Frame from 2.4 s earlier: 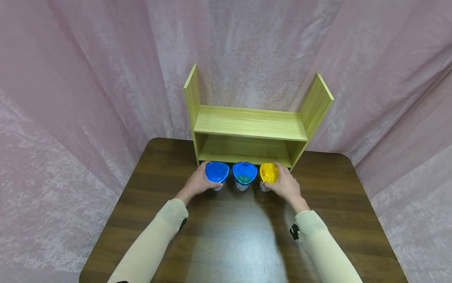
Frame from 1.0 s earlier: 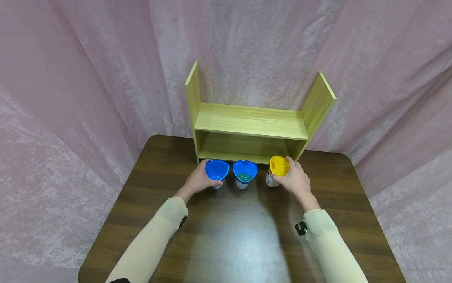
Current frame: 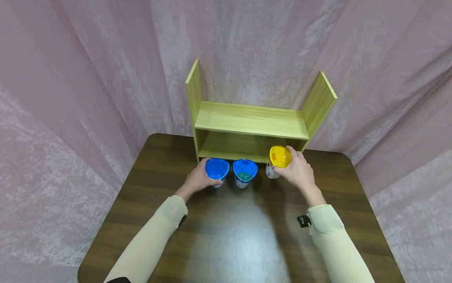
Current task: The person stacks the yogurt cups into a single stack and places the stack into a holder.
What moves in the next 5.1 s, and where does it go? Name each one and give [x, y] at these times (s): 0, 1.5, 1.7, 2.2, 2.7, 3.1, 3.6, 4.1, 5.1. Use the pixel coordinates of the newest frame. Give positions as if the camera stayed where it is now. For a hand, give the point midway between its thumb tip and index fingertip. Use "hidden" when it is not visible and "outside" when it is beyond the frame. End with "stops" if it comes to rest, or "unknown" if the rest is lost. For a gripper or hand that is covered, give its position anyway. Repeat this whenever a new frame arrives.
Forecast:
yogurt cup with yellow lid: [278, 161] [264, 153] [260, 152] [252, 152] [244, 151] [238, 152] [230, 151] [224, 152] [217, 154]
right hand: [278, 156] [263, 148] [259, 148] [252, 147] [243, 147] [238, 147] [229, 147] [223, 147] [215, 150]

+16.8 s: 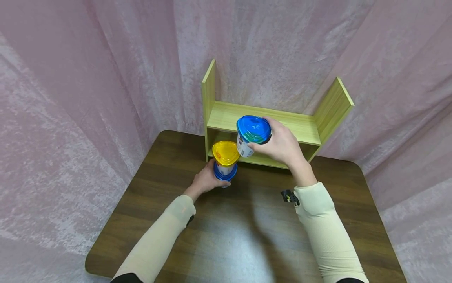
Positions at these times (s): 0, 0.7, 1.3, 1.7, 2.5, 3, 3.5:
yogurt cup with blue and green lid: [252, 134] [244, 133] [235, 134] stops
right hand: [253, 131] [245, 130] [236, 131] stops

